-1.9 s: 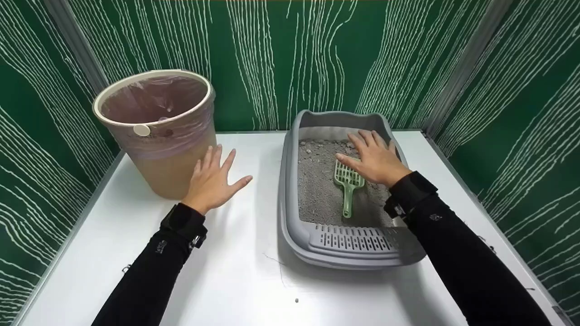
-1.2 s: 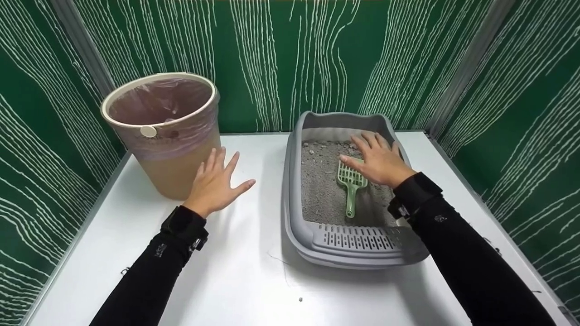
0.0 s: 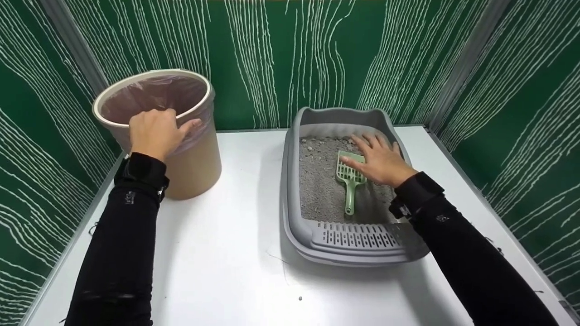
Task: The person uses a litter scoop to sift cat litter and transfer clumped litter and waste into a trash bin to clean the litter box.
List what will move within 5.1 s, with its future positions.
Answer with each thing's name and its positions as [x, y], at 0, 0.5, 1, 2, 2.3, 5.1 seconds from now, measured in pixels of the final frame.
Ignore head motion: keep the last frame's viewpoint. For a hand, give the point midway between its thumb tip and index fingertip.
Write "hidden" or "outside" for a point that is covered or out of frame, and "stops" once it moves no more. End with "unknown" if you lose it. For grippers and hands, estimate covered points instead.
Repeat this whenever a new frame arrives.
beige trash bin with plastic liner: [163, 134] [163, 134] [171, 139] [199, 167] [211, 172] [214, 171]
left hand: [197, 124] [195, 129] [200, 137] [232, 186] [246, 196] [250, 193]

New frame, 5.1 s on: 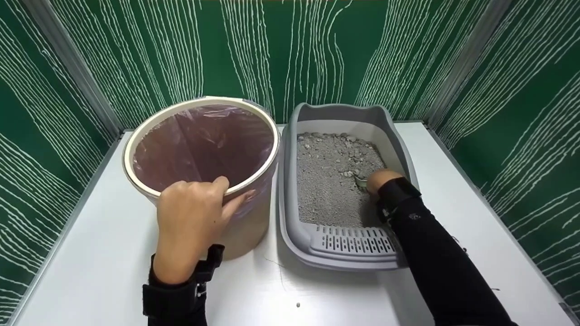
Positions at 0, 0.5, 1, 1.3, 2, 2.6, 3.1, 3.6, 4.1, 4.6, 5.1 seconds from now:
green slotted litter scoop: hidden hidden hidden [361, 150] [358, 150] [354, 148] [355, 148] [356, 146] [351, 149] [347, 144] [326, 98]

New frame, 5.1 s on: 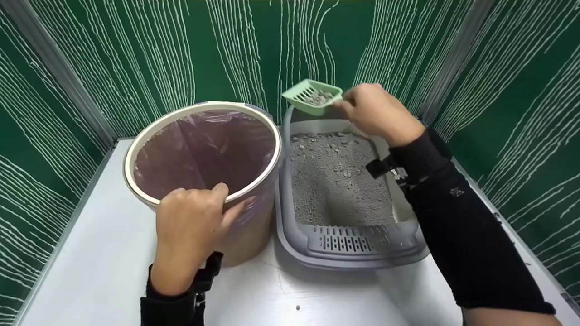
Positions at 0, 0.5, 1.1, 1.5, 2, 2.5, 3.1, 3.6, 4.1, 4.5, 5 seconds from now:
green slotted litter scoop: [317, 97] [251, 118] [232, 131] [230, 135] [303, 86] [361, 181] [351, 195] [348, 182] [345, 171] [344, 169] [345, 148]
right hand: [347, 113] [290, 125] [277, 127] [269, 129] [338, 101] [382, 180] [383, 194] unknown

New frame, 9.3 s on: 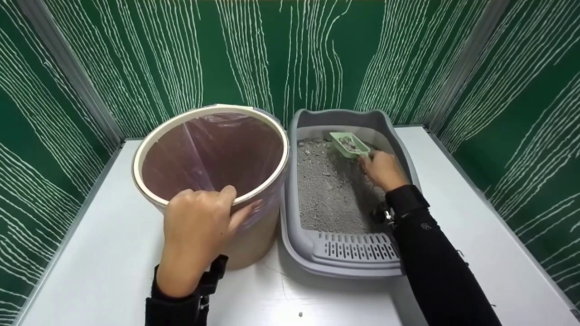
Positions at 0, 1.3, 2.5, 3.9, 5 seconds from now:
green slotted litter scoop: [353, 147] [348, 147] [317, 90] [236, 142] [357, 156]
right hand: [374, 159] [370, 161] [352, 101] [275, 140] [386, 154]

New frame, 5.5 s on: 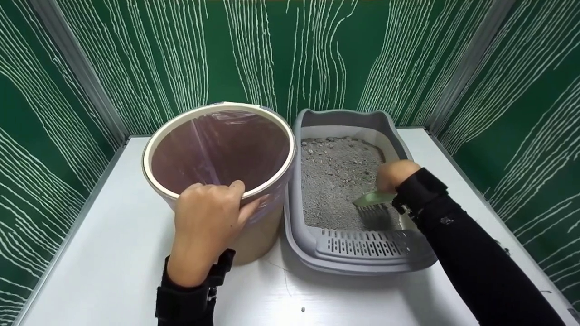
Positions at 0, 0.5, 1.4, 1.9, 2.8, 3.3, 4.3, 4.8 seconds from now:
green slotted litter scoop: hidden hidden [357, 180] [355, 174] [359, 161] [359, 151] [355, 142] [354, 141]

